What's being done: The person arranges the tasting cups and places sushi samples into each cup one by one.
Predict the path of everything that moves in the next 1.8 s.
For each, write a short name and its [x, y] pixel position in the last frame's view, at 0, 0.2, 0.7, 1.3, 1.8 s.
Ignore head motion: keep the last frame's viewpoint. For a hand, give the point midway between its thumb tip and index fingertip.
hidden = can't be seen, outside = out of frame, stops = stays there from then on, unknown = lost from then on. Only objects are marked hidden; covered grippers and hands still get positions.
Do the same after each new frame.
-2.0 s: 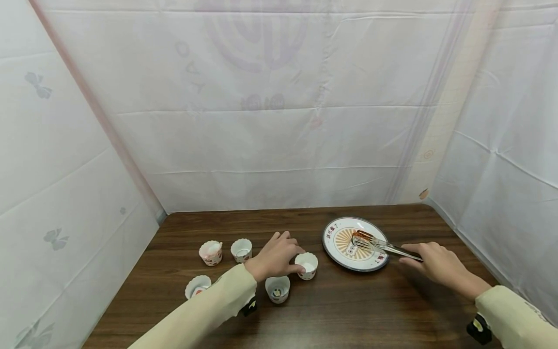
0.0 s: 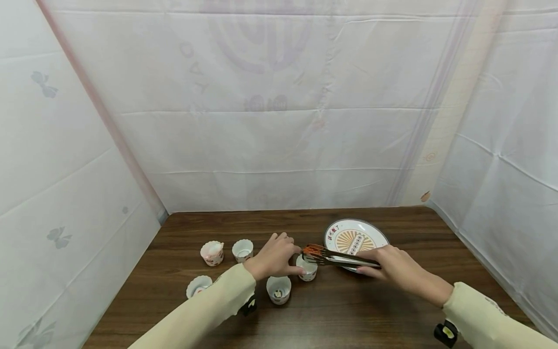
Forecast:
metal serving tongs: [340, 259] [338, 260] [335, 262] [343, 258] [358, 257]
orange-topped sushi piece: [312, 253] [310, 254] [308, 258] [307, 266] [307, 266]
right hand: [350, 264] [348, 265] [347, 266] [350, 264] [365, 264]

